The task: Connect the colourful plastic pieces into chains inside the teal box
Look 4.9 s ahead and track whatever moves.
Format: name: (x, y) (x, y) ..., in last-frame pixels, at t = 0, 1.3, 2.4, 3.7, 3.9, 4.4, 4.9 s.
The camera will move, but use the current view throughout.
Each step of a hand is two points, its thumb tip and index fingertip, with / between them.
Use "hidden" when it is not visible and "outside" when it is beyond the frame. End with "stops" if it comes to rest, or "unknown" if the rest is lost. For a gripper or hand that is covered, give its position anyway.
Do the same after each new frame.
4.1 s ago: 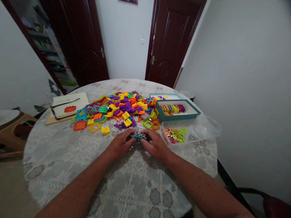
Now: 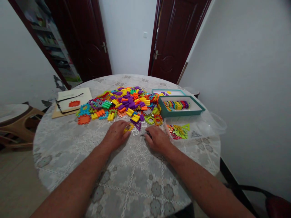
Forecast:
grey toothed triangle: (144, 134) hidden (146, 140) (146, 140) (145, 140) (148, 135) (173, 112)
yellow toothed ring piece: (129, 128) (139, 131) (132, 126) (127, 123) stops
left hand: (129, 131)/(131, 125) (134, 134)/(139, 122) (131, 126)/(132, 120) (125, 123)/(126, 117) (124, 123)/(125, 119) (125, 124)/(127, 119) (127, 124)/(127, 120)
right hand: (146, 135)/(144, 133) (146, 132)/(144, 126) (148, 130)/(146, 127) (157, 129)/(156, 127) (146, 142)/(148, 139) (153, 135)/(151, 136) (178, 116)/(174, 114)

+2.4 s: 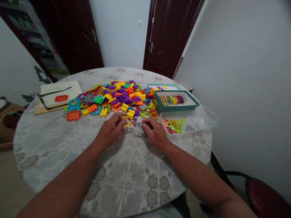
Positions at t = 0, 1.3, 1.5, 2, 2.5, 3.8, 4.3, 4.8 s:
grey toothed triangle: (142, 136) (142, 136) (141, 135) (144, 130) (170, 106) hidden hidden hidden
yellow toothed ring piece: (127, 121) (121, 119) (121, 119) (122, 119) (123, 119) (136, 130) (140, 130) (140, 133)
left hand: (126, 121)/(127, 115) (119, 119)/(120, 112) (118, 119)/(120, 115) (120, 119)/(121, 115) (121, 119)/(122, 115) (132, 130)/(132, 131) (119, 123)/(117, 117) (120, 129)/(119, 129)
right hand: (143, 126)/(141, 123) (152, 124)/(152, 123) (142, 137)/(144, 134) (149, 131)/(146, 131) (174, 111)/(169, 108) (140, 132)/(135, 129) (144, 129)/(141, 128) (144, 131)/(141, 130)

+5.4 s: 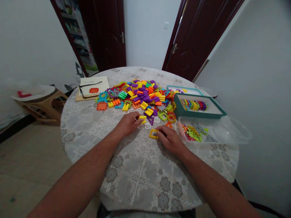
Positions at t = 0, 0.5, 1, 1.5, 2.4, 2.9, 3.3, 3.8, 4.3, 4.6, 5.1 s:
yellow toothed ring piece: (154, 134) (152, 134) (147, 123) (132, 111) (131, 109) (131, 110) (132, 112) (133, 112) (132, 113) (130, 111) (130, 110)
purple toothed triangle: (151, 121) (151, 121) (152, 119) (153, 118) (197, 124) (188, 135) stops
orange toothed triangle: (169, 125) (169, 125) (169, 125) (169, 125) (169, 125) (169, 122) (165, 128) (188, 125) (187, 127) stops
left hand: (142, 120)/(141, 121) (141, 118)/(142, 117) (143, 121)/(145, 121) (131, 112)/(136, 109) (129, 110)/(132, 106) (129, 109)/(131, 106) (131, 110)/(133, 106) (130, 110)/(133, 107) (129, 110)/(132, 107) (128, 109)/(130, 106) (127, 109)/(129, 106)
right hand: (158, 133)/(155, 132) (156, 133)/(153, 131) (156, 131)/(153, 129) (151, 121)/(153, 118) (196, 125)/(194, 122) (166, 129)/(166, 128) (166, 132)/(165, 121) (190, 125)/(188, 119) (156, 134)/(151, 123) (150, 114)/(153, 107) (152, 113)/(153, 111)

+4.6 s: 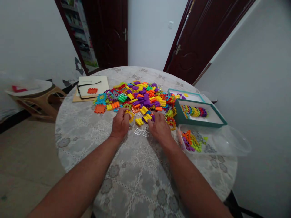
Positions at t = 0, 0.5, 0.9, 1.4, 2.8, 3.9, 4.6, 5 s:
yellow ribbed block: (147, 118) (152, 116) (160, 115) hidden (153, 118) (158, 118) (192, 92) (187, 91)
purple ribbed block: hidden hidden hidden hidden (152, 115) (154, 116) (188, 91) (177, 95)
right hand: (150, 120)/(153, 113) (152, 119)/(152, 117) (159, 115)/(161, 113) (145, 119)/(148, 109) (153, 119)/(152, 115) (149, 118)/(152, 119) (185, 86)/(187, 88) (188, 81)/(187, 84)

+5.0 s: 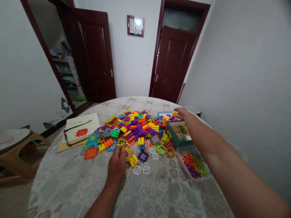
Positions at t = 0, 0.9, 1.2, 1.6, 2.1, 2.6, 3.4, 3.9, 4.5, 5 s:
yellow toothed ring piece: (126, 153) (126, 152) (127, 152) (126, 152) (133, 158) (124, 153) (129, 153) (132, 154) stops
yellow ribbed block: (134, 160) (134, 160) (134, 160) (134, 160) (134, 160) (134, 162) (151, 141) (176, 113) (171, 115) (171, 115)
yellow ribbed block: (141, 141) (141, 142) (137, 147) (131, 147) (139, 153) (146, 152) (154, 144) (175, 113) hidden hidden
left hand: (124, 151)/(126, 148) (124, 152)/(126, 150) (127, 151)/(131, 146) (130, 150)/(131, 152) (136, 159)/(138, 161) (128, 151)/(127, 150) (127, 147)/(129, 151) (132, 148)/(134, 153) stops
right hand: (173, 105)/(173, 106) (141, 147)/(142, 139) (140, 150)/(138, 142) (140, 156)/(138, 148) (136, 155)/(137, 156) (142, 154)/(145, 152) (148, 142)/(148, 136) (173, 109)/(176, 108) (174, 110)/(175, 108) (153, 139)/(158, 133)

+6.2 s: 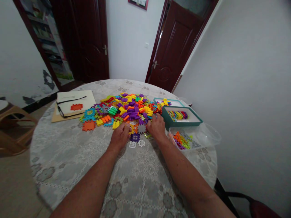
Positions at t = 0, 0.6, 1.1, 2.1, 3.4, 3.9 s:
yellow toothed ring piece: (130, 130) (133, 131) (134, 132) (134, 132) (127, 139) (124, 141)
grey toothed square tile: (141, 128) (141, 128) (141, 128) (141, 128) (141, 128) (133, 136)
left hand: (130, 124)/(131, 130) (133, 128)/(134, 131) (134, 129)/(133, 134) (134, 130)/(134, 131) (128, 138)/(129, 136) (123, 142)/(125, 138)
right hand: (150, 121)/(152, 116) (144, 125)/(142, 124) (148, 150)/(147, 138) (147, 142)/(143, 136) (145, 133)/(142, 126) (142, 138)/(139, 131)

